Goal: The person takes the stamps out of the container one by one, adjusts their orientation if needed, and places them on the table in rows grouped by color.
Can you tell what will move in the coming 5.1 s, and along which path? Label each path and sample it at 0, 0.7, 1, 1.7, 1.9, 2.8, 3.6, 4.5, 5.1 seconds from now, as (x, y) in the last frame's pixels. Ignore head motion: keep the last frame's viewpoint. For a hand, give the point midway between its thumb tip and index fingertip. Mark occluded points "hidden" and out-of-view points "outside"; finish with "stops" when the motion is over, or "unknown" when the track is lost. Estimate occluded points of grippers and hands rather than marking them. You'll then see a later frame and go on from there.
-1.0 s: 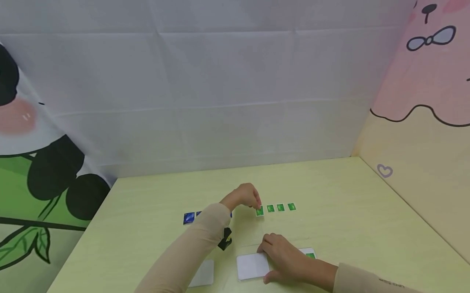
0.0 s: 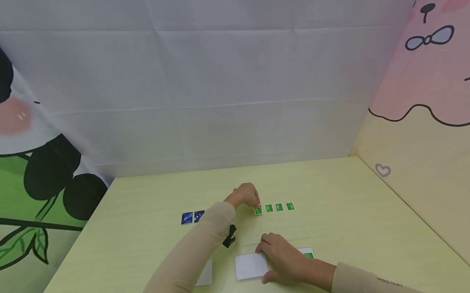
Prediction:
left hand: (251, 206) (251, 205) (251, 205) (251, 201) (251, 202) (249, 206) (250, 208) (252, 213) (254, 218)
right hand: (252, 266) (252, 266) (251, 266) (251, 267) (251, 267) (250, 267) (252, 267) (256, 266) (266, 262)

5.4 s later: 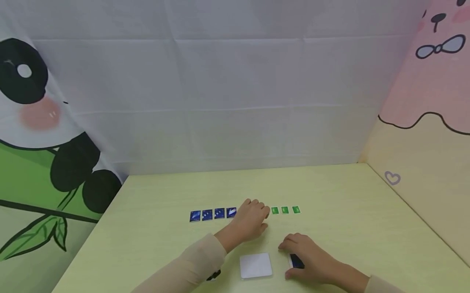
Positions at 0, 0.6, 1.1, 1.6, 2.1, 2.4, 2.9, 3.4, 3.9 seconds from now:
left hand: (259, 222) (260, 225) (261, 227) (263, 229) (267, 234) (271, 238) (277, 242) (279, 244) (280, 246)
right hand: (273, 261) (280, 263) (287, 263) (296, 263) (301, 263) stops

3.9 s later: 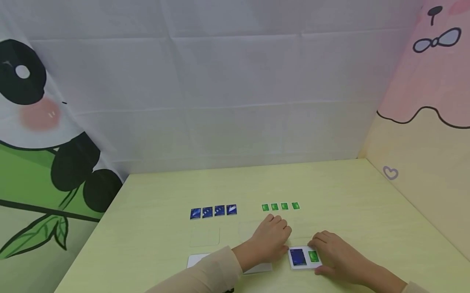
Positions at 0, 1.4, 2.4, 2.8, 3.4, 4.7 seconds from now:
left hand: (280, 241) (287, 248) (290, 253) (292, 254) (292, 255) (287, 254)

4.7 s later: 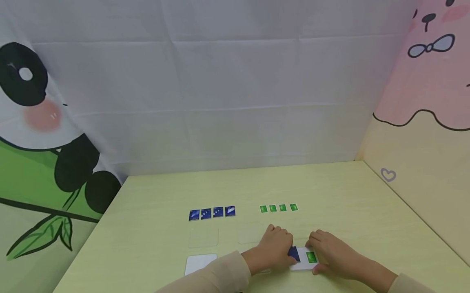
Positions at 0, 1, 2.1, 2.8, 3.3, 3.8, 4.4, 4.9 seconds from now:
dark blue stamp: (293, 255) (292, 254) (283, 250) (274, 248) (268, 246) (260, 245) (252, 246) (244, 245)
left hand: (285, 255) (283, 250) (274, 245) (265, 242) (259, 241) (251, 240) (243, 240) (237, 239)

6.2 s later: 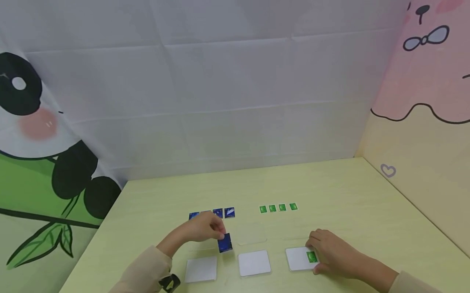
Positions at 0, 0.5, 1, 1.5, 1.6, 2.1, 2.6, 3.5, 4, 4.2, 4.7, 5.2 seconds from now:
dark blue stamp: (225, 243) (215, 243) (208, 244) (203, 244) (201, 243) (195, 243) (188, 241) (180, 236) (179, 234) (178, 233) (178, 229) (178, 227)
left hand: (217, 236) (208, 237) (202, 238) (196, 238) (195, 237) (189, 237) (182, 235) (175, 230) (174, 228) (173, 227) (174, 223) (174, 221)

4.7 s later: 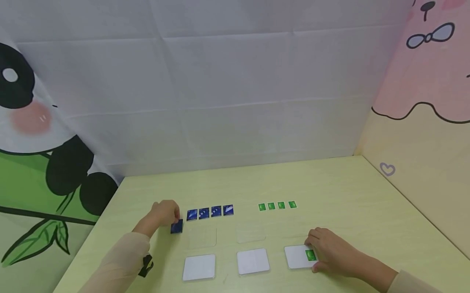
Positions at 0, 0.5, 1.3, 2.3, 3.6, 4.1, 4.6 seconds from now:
left hand: (172, 221) (172, 218) (173, 213) (174, 212) (177, 216) (181, 216) (190, 218)

